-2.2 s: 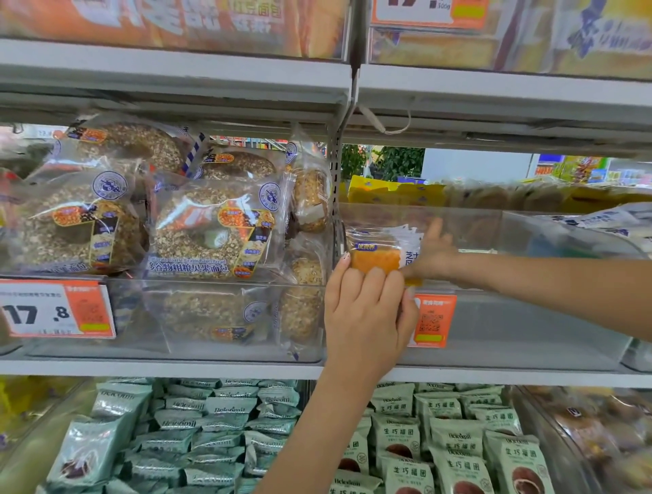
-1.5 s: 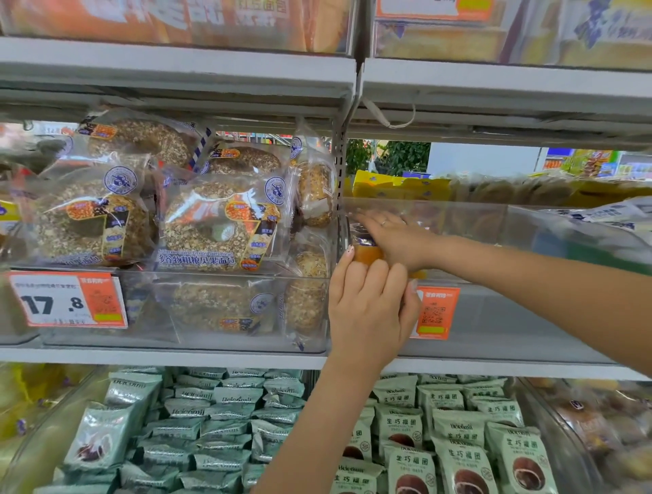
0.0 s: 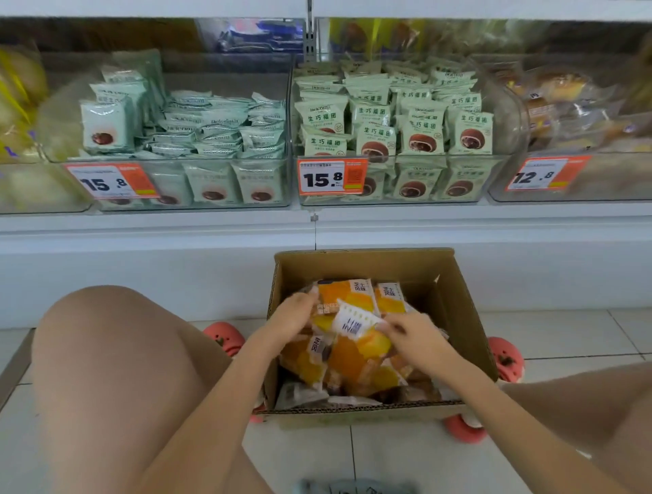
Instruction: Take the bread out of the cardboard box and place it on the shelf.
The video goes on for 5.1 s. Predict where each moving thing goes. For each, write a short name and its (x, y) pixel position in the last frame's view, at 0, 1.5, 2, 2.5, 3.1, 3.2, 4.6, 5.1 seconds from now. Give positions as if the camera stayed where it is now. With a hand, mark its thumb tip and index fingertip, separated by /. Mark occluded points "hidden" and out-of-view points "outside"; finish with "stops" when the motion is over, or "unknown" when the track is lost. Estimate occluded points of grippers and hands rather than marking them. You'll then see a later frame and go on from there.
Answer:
orange toast bread packet: (357, 344) outside outside outside outside outside outside outside
left hand: (318, 286)/(324, 304) outside/(305, 17) outside outside outside outside (366, 226)/(372, 210) (311, 349)/(316, 343)
right hand: (376, 321)/(383, 341) outside outside outside outside outside (387, 198)/(390, 190) (329, 351)/(332, 337)

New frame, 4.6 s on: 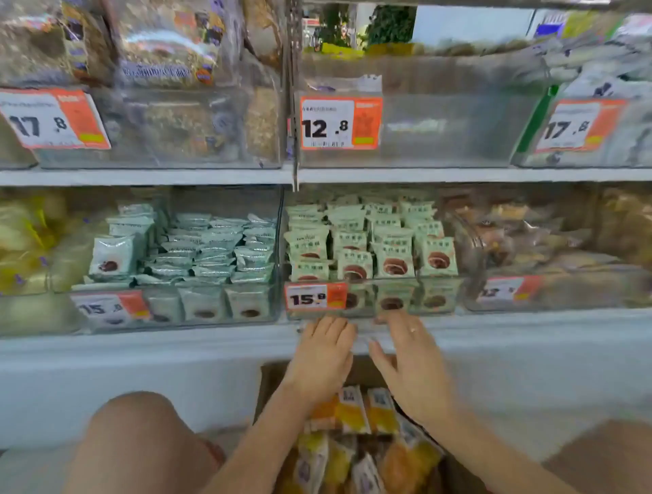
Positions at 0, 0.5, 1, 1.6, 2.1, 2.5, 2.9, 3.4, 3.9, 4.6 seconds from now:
orange toast bread packet: hidden (293, 436) (303, 442) (330, 448) (339, 445) (335, 393) (414, 118) (368, 75) (327, 74) (342, 74)
left hand: (349, 349)/(354, 331) (297, 482)/(303, 472) (295, 445)/(296, 460) (304, 419)/(307, 430) (302, 389)/(316, 385) (313, 331)/(329, 337) (323, 140)/(317, 128) (364, 148)/(342, 90) (365, 140)/(346, 87) (370, 137)/(348, 89)
right hand: (364, 330)/(368, 318) (316, 487)/(320, 465) (334, 453)/(331, 458) (368, 471)/(374, 479) (370, 443)/(396, 404) (334, 395)/(340, 376) (419, 129)/(426, 105) (356, 89)/(358, 64) (346, 101)/(351, 65) (405, 23)/(402, 48)

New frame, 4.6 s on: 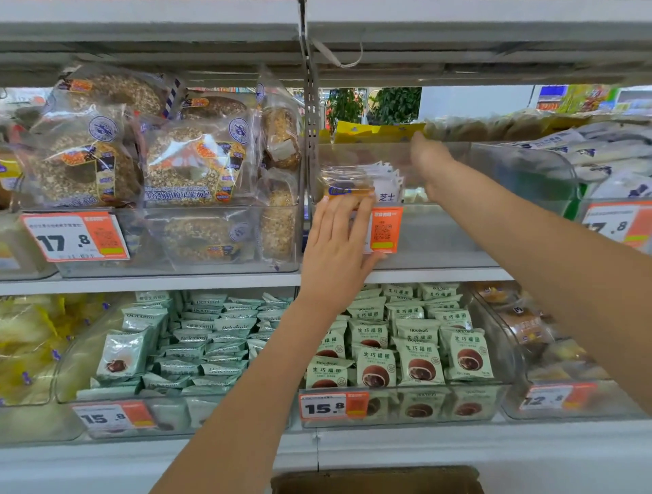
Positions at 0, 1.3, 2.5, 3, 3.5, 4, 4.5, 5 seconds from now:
orange toast bread packet: hidden outside (365, 337) (341, 198) (357, 138) (381, 182) (377, 205) (376, 205)
left hand: (388, 243)/(364, 196) outside (366, 335)/(351, 304) (333, 192)/(321, 168) (358, 128)/(341, 101) (395, 177)/(382, 161) (355, 191)/(370, 188) (382, 219)/(404, 172)
right hand: (418, 130)/(416, 146) outside (500, 163)/(515, 147) unknown

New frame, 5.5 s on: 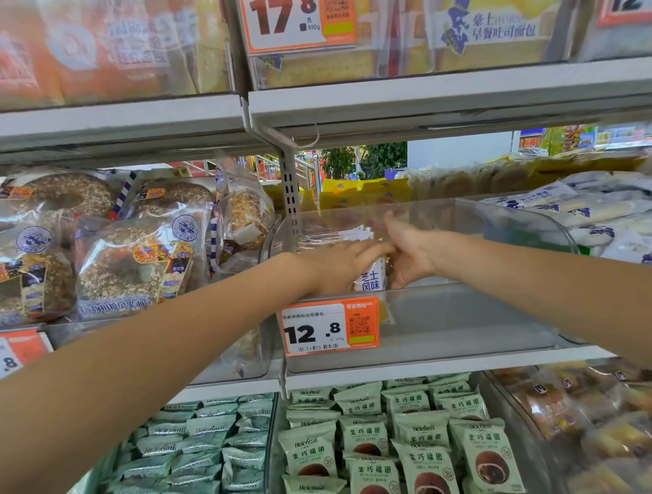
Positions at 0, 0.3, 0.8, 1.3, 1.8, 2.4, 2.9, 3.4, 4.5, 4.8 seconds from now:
orange toast bread packet: (357, 279) (355, 277) (352, 284) (340, 276) (340, 276) (340, 276) (340, 276) (340, 276) hidden hidden
orange toast bread packet: hidden hidden hidden outside outside outside outside (485, 436) (326, 273) (330, 284)
left hand: (368, 301)/(392, 244) (346, 288)/(367, 233) (361, 242)/(354, 223) outside outside outside outside (332, 344)/(327, 330) (350, 277)/(339, 291) (351, 293)/(345, 289)
right hand: (383, 218)/(361, 265) (385, 210)/(371, 254) (423, 189)/(408, 214) outside outside outside outside (473, 377)/(480, 338) (345, 279)/(339, 260) (428, 287)/(431, 281)

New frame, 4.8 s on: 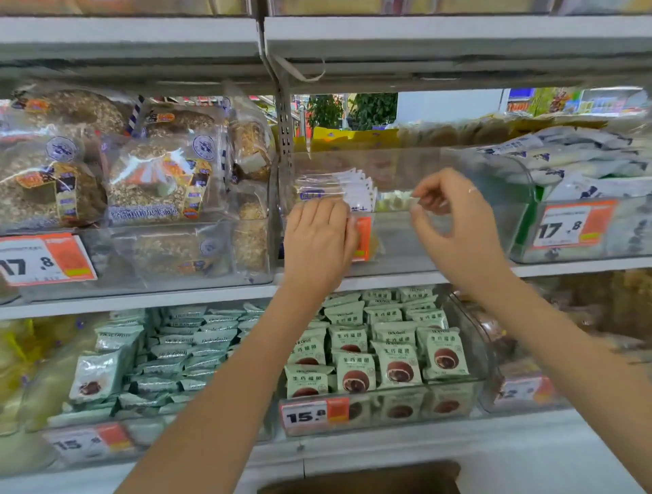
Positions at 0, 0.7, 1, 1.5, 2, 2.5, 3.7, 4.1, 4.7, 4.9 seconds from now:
orange toast bread packet: hidden outside outside outside (355, 478) (446, 174) (350, 218) (347, 217) (335, 212) (335, 212)
left hand: (348, 213)/(342, 212) outside outside outside (362, 470)/(354, 491) (335, 187)/(337, 167) (327, 212)/(334, 203) (331, 199)/(332, 186) outside/(359, 485) outside
right hand: (413, 204)/(415, 200) outside outside outside outside/(351, 424) (454, 178)/(460, 139) (374, 157)/(374, 168) (377, 168)/(383, 183) outside/(371, 482) outside

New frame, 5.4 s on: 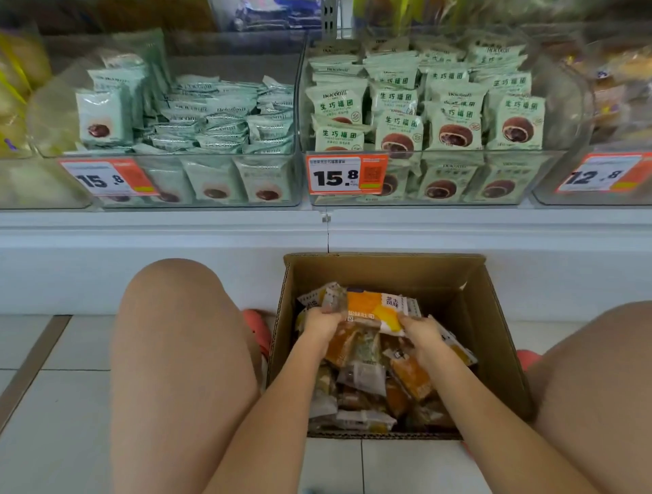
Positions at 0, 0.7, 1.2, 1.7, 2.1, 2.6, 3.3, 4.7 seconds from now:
orange toast bread packet: (375, 311) (399, 286) hidden hidden outside outside outside outside
left hand: (345, 314)/(341, 313) (382, 270)/(380, 263) outside outside outside outside outside outside
right hand: (397, 311)/(413, 315) (419, 265)/(431, 224) outside unknown

